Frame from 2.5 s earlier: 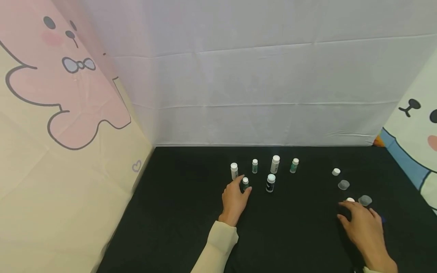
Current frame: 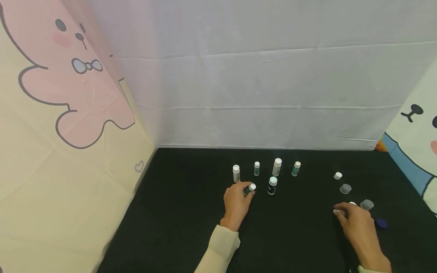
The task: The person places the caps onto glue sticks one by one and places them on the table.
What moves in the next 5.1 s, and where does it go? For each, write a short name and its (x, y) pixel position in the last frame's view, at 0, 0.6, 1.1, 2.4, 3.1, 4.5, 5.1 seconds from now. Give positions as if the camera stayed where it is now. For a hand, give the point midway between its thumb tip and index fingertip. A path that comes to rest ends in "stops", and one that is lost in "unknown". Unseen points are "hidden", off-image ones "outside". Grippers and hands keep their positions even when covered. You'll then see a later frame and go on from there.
green and white glue stick: (249, 189) (252, 193) (255, 196) (258, 201) (260, 202) (256, 203) (255, 203)
small white cap: (336, 212) (309, 202) (296, 198) (265, 199) (263, 201) (261, 202) (260, 203)
left hand: (253, 188) (256, 192) (259, 195) (265, 199) (264, 201) (259, 200) (257, 203)
right hand: (334, 210) (308, 201) (295, 198) (269, 201) (265, 204) (261, 203) (260, 204)

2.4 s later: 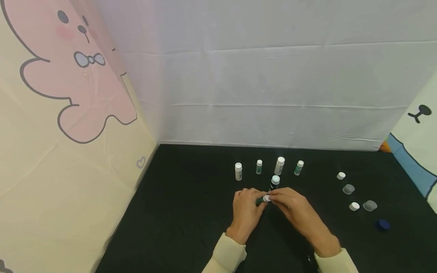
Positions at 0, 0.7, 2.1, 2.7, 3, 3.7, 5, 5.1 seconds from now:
green and white glue stick: (260, 200) (262, 201) (258, 201) (257, 202) (257, 202) (257, 202) (231, 197) (229, 197)
small white cap: (268, 198) (266, 200) (264, 201) (262, 202) (262, 203) (262, 201) (238, 195) (236, 195)
left hand: (267, 198) (266, 200) (261, 199) (259, 201) (258, 203) (257, 199) (232, 196) (231, 196)
right hand: (271, 201) (267, 203) (263, 202) (262, 203) (261, 203) (260, 202) (286, 199) (288, 199)

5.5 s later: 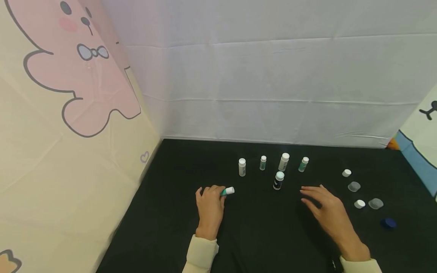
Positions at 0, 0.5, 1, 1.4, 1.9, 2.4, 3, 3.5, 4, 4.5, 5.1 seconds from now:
green and white glue stick: (224, 193) (213, 192) (199, 193) (189, 193) (183, 189) (181, 186) (181, 183) stops
small white cap: (231, 190) (219, 189) (206, 189) (196, 188) (189, 186) (188, 184) stops
left hand: (225, 192) (214, 192) (200, 193) (190, 193) (183, 189) (182, 187) (180, 184) stops
right hand: (301, 197) (310, 197) (323, 200) (332, 201) (345, 204) (358, 211) (367, 213) (373, 216) (384, 223) (389, 224) (388, 221)

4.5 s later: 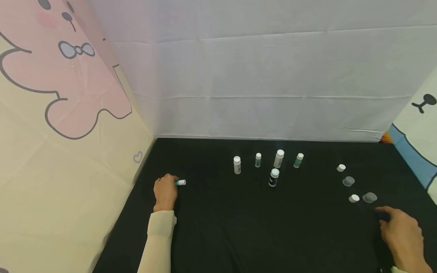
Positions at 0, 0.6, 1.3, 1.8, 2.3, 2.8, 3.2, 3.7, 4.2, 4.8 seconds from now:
dark blue cap: (383, 216) (383, 216) (372, 209) (356, 206) (348, 204) (342, 203) (338, 202) (335, 203) (330, 201) (323, 200)
left hand: (175, 183) (178, 182) (199, 179) (213, 180) (226, 182) (238, 183) (244, 183) (250, 182) (255, 181) (262, 179)
right hand: (382, 218) (382, 216) (368, 209) (352, 205) (345, 203) (340, 201) (336, 202) (333, 203) (328, 202) (321, 200)

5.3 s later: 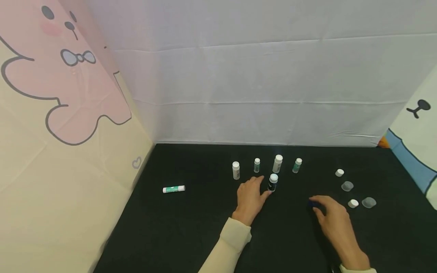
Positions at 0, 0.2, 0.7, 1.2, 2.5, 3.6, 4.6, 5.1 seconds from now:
dark blue glue stick: (272, 184) (272, 184) (272, 183) (273, 183) (273, 189) (271, 193) stops
dark blue cap: (315, 204) (313, 205) (312, 206) (312, 206) (303, 200) (287, 193) (280, 194) (280, 196)
left hand: (267, 184) (269, 183) (273, 183) (274, 185) (272, 190) (271, 194) stops
right hand: (313, 204) (311, 205) (310, 206) (310, 206) (301, 199) (287, 193) (280, 195) (279, 195)

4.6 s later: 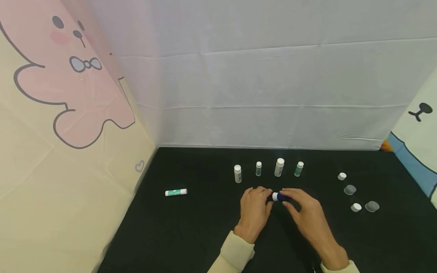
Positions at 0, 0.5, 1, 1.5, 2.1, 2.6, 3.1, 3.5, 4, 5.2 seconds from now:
dark blue glue stick: (271, 197) (271, 198) (272, 199) (271, 201) (270, 202) (270, 203) (269, 200) (261, 198) (248, 195) (222, 192)
dark blue cap: (282, 197) (281, 199) (281, 199) (280, 201) (278, 202) (278, 203) (278, 201) (269, 198) (256, 194) (229, 191)
left hand: (271, 196) (272, 197) (273, 198) (273, 200) (271, 203) (271, 204) (270, 199) (262, 198) (250, 195) (223, 192)
right hand: (282, 197) (280, 198) (280, 199) (279, 200) (276, 202) (276, 203) (273, 201) (276, 201) (283, 200) (306, 202)

